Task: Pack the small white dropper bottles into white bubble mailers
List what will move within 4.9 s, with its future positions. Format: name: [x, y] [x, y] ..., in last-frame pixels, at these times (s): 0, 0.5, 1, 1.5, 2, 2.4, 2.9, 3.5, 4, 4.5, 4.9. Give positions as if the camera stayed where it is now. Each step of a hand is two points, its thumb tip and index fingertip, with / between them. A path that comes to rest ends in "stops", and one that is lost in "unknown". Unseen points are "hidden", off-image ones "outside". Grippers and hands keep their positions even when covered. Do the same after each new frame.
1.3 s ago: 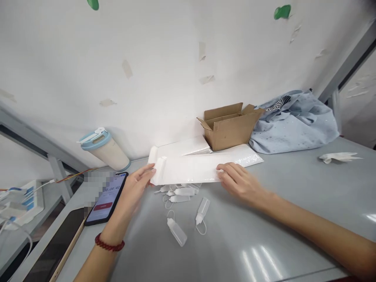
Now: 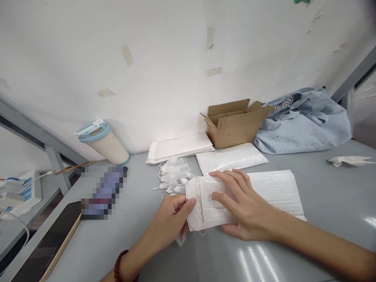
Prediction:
white bubble mailer: [244, 200] [239, 203] [246, 172] [244, 177] [242, 187] [243, 186] [244, 184] [242, 193] [241, 193] [242, 211] [245, 195]
small white dropper bottle: hidden hidden [203, 209] [206, 214] [200, 193] hidden hidden hidden hidden hidden hidden
small white dropper bottle: [180, 240] [180, 240] [180, 240] [180, 240] [180, 240] [180, 240] [186, 222] [196, 204] [207, 201] hidden hidden
left hand: [198, 198]/[191, 221] [198, 195]/[192, 209] [200, 220]/[196, 219] [192, 213]/[191, 221] [188, 196]/[190, 201] [176, 203]/[182, 206] [174, 224]/[181, 225] [190, 208]/[189, 201] [185, 199]/[186, 193] [203, 227]/[191, 232] [185, 194]/[186, 196]
right hand: [225, 218]/[214, 200] [226, 211]/[216, 207] [235, 178]/[233, 168] [228, 187]/[224, 171] [225, 198]/[217, 179] [225, 198]/[217, 179] [226, 193]/[218, 176] [227, 202]/[214, 191] [229, 200]/[214, 189] [221, 226]/[208, 220] [227, 202]/[210, 194]

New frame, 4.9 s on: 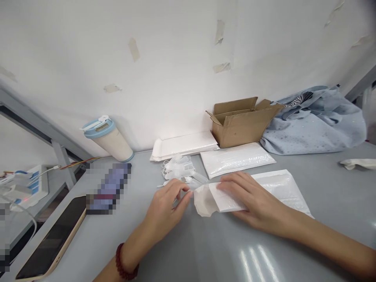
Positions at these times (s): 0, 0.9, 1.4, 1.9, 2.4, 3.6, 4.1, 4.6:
white bubble mailer: [253, 196] [254, 188] [255, 191] [251, 193] [253, 197] [231, 215] stops
small white dropper bottle: [187, 189] [180, 180] [191, 192] [202, 194] hidden hidden hidden hidden
left hand: [189, 192]/[190, 194] [174, 187]/[170, 178] [182, 198]/[181, 195] [193, 198]/[194, 200] [198, 205]/[203, 209] [205, 215]/[196, 218] [206, 220]/[194, 217] [207, 207]/[206, 214]
right hand: [233, 202]/[216, 194] [235, 193]/[222, 177] [233, 196]/[223, 179] [233, 199]/[220, 186] [230, 204]/[216, 191] [232, 213]/[209, 198] [234, 215]/[210, 196] [232, 215]/[209, 203]

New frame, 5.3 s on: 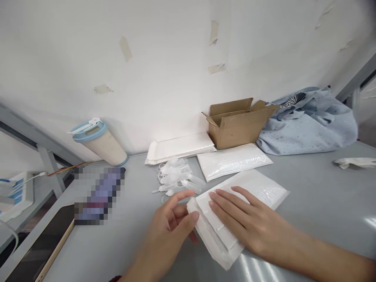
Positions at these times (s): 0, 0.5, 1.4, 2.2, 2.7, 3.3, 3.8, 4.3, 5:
white bubble mailer: [236, 211] [248, 208] [263, 205] [240, 160] [241, 159] [237, 158] stops
white bubble mailer: [179, 147] [179, 147] [179, 147] [179, 147] [179, 147] [183, 145] [180, 143] [183, 143] [217, 176]
left hand: [200, 208]/[197, 196] [210, 235]/[216, 214] [209, 228]/[220, 221] [211, 166]/[208, 162] [185, 152]/[186, 153] [186, 153]/[184, 148] [177, 146]/[178, 151] [180, 148]/[183, 153] [174, 184]/[174, 176]
right hand: [231, 220]/[212, 207] [233, 232]/[212, 207] [238, 226]/[237, 224] [250, 167]/[232, 168] [242, 167]/[221, 159] [243, 169]/[217, 165] [233, 166]/[215, 164] [233, 169]/[218, 162] [236, 189]/[219, 175]

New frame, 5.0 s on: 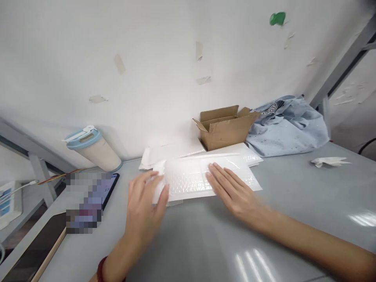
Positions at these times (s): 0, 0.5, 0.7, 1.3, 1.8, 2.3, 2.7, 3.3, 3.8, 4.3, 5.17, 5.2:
white bubble mailer: [204, 177] [228, 207] [232, 213] [236, 201] [240, 202] [240, 205] [239, 208] [239, 209] [239, 210] [238, 209] [244, 213] [243, 212]
small white dropper bottle: hidden hidden hidden [175, 188] [174, 183] [181, 200] [192, 207] hidden hidden hidden hidden hidden
small white dropper bottle: hidden hidden hidden hidden hidden hidden [161, 190] [161, 190] [161, 190] [173, 192] [199, 212] [200, 211]
left hand: [166, 187]/[166, 179] [195, 209]/[200, 212] [201, 220]/[199, 226] [169, 193]/[174, 188] [163, 187]/[167, 189] [169, 200]/[176, 205] [183, 207]/[190, 211] [158, 184]/[161, 182] [153, 178]/[155, 177] [159, 187]/[159, 192] [191, 212]/[192, 219] [192, 212]/[193, 220]
right hand: [222, 189]/[207, 176] [218, 227]/[192, 198] [218, 235]/[192, 203] [223, 207]/[205, 193] [218, 208]/[204, 187] [216, 210]/[201, 192] [214, 216]/[198, 197] [215, 218]/[198, 200] [215, 218]/[199, 200] [214, 216]/[199, 195] [216, 217]/[198, 202] [215, 217]/[198, 202]

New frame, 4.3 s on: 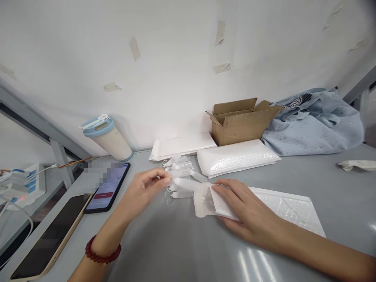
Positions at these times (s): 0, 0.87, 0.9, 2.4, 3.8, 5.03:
white bubble mailer: [258, 208] [267, 213] [267, 212] [257, 199] [259, 204] [258, 205]
small white dropper bottle: [186, 184] [211, 206] [212, 206] hidden hidden hidden
small white dropper bottle: [180, 186] [180, 186] [180, 186] [182, 188] [206, 201] [212, 205]
left hand: [171, 178]/[171, 184] [202, 205]/[203, 213] [203, 206]/[204, 213] [172, 180]/[178, 169] [201, 199]/[197, 202] [199, 198]/[196, 188]
right hand: [226, 211]/[212, 190] [228, 213]/[211, 197] [228, 213]/[211, 197] [234, 207]/[215, 179] [232, 214]/[211, 188] [237, 218]/[214, 190]

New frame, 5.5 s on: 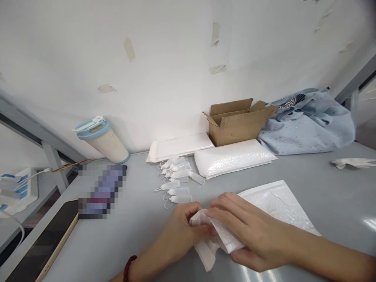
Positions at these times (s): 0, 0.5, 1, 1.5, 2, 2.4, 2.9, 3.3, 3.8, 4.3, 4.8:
white bubble mailer: [254, 221] [233, 218] [232, 219] [233, 207] [243, 202] [244, 202] [246, 201] [259, 205] [244, 157] [235, 152] [235, 151]
right hand: [236, 239]/[205, 216] [225, 223]/[200, 209] [221, 236]/[196, 220] [224, 220]/[204, 203] [221, 221]/[207, 210] [221, 228]/[208, 214] [221, 232]/[211, 223] [233, 229]/[217, 222] [235, 180]/[230, 174] [254, 157]/[238, 159] [252, 160]/[236, 160]

